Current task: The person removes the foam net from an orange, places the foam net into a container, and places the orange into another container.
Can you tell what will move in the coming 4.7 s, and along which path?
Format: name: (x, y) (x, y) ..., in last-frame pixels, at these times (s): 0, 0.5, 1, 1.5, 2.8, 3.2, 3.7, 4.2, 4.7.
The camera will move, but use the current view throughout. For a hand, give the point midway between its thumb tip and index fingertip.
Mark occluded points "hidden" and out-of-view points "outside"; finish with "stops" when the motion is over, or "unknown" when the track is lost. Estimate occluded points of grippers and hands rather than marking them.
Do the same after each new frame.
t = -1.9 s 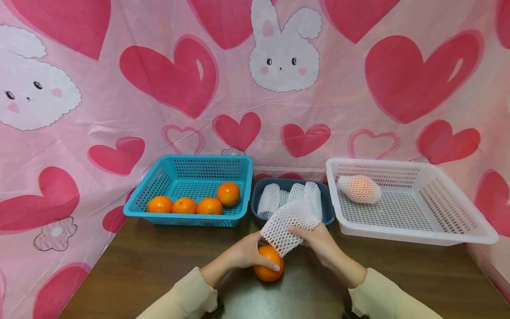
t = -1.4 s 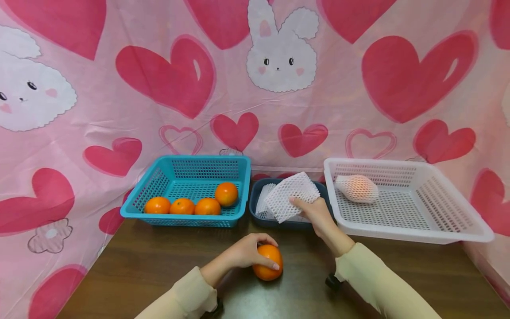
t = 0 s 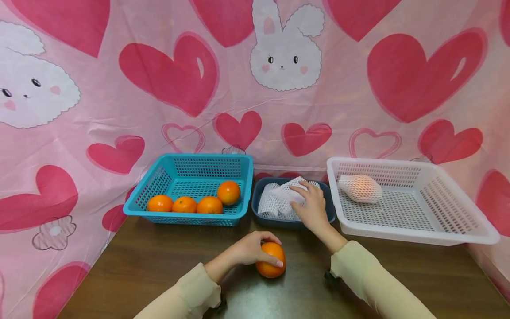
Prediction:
orange: (270, 261) (271, 261) (270, 262) (270, 255) (233, 205) (221, 192) (209, 182) (204, 184) (203, 186)
left hand: (281, 256) (282, 257) (282, 256) (279, 244) (236, 190) (223, 176) (208, 168) (206, 171) (204, 176)
right hand: (291, 195) (285, 208) (285, 211) (289, 205) (256, 207) (248, 208) (245, 205) stops

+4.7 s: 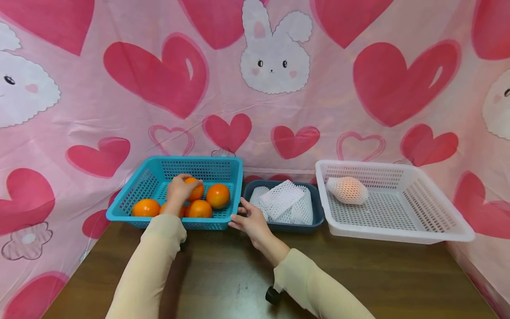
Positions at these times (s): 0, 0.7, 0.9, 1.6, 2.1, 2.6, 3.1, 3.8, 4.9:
left hand: (193, 179) (199, 187) (199, 187) (199, 184) (202, 181) (218, 178) (240, 182) (265, 191) (312, 209)
right hand: (234, 208) (234, 208) (234, 209) (235, 208) (240, 205) (248, 203) (268, 199) (301, 190) (344, 186)

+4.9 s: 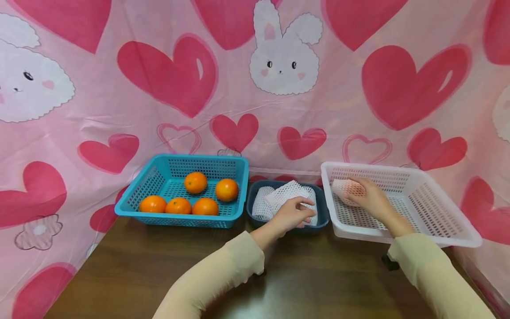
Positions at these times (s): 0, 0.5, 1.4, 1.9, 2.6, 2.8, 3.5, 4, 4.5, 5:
orange: (353, 191) (353, 192) (350, 192) (350, 193) (350, 199) (351, 201) (359, 199) (358, 197) (347, 196) (325, 207)
white foam net: (348, 191) (348, 191) (345, 191) (346, 192) (346, 198) (346, 199) (354, 198) (353, 195) (343, 194) (322, 204)
left hand: (318, 210) (330, 212) (335, 214) (336, 215) (336, 215) (335, 215) (336, 215) (335, 214) (326, 210) (312, 218)
right hand: (350, 188) (355, 190) (352, 192) (353, 193) (351, 201) (352, 204) (359, 200) (357, 197) (344, 197) (322, 208)

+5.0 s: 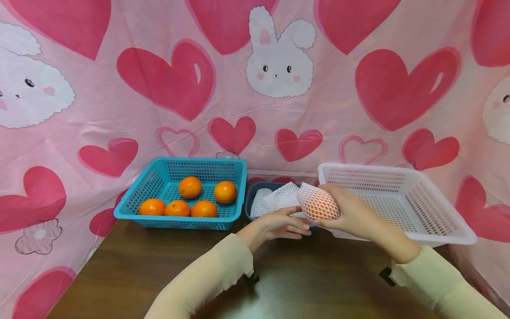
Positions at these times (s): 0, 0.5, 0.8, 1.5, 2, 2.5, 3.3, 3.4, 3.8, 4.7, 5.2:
orange: (321, 206) (305, 222) (297, 232) (285, 249) (283, 254) (282, 255) (280, 258) stops
white foam net: (318, 204) (303, 221) (295, 231) (284, 246) (282, 250) (282, 252) (280, 255) stops
left hand: (309, 218) (294, 224) (288, 226) (281, 238) (279, 242) (277, 242) (275, 242) (274, 242) (275, 238) (274, 246) (276, 242)
right hand: (318, 208) (302, 222) (294, 230) (287, 244) (284, 244) (280, 241) (281, 240) (281, 240) (278, 247) (281, 243) (281, 250)

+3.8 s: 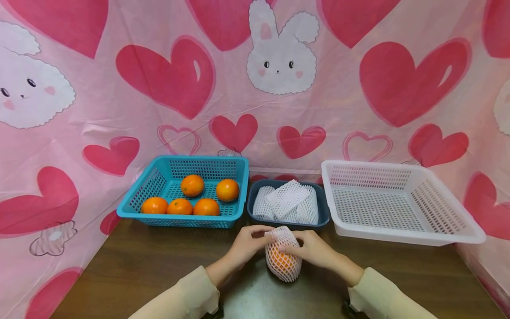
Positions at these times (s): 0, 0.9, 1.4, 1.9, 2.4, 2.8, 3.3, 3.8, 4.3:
orange: (284, 259) (283, 261) (282, 261) (279, 261) (279, 260) (278, 259) (277, 260) (277, 263) (275, 266)
white foam net: (283, 253) (283, 256) (282, 254) (279, 254) (279, 254) (277, 249) (277, 252) (274, 245) (275, 239)
left hand: (277, 237) (276, 245) (278, 241) (273, 248) (272, 243) (275, 246) (271, 244) (268, 237) (277, 245)

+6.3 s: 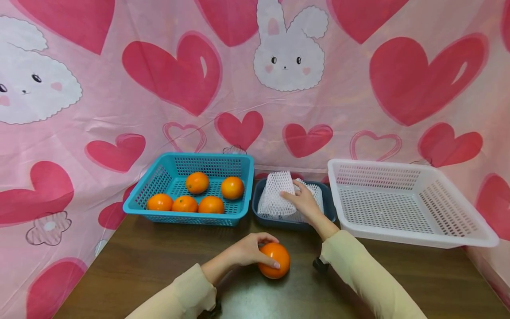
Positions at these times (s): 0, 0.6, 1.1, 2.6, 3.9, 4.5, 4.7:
orange: (273, 261) (274, 260) (274, 261) (271, 254) (239, 207) (218, 190) (210, 185)
left hand: (278, 256) (279, 255) (279, 255) (276, 246) (240, 196) (216, 179) (206, 175)
right hand: (287, 187) (283, 189) (275, 203) (278, 196) (257, 201) (248, 203) (248, 203)

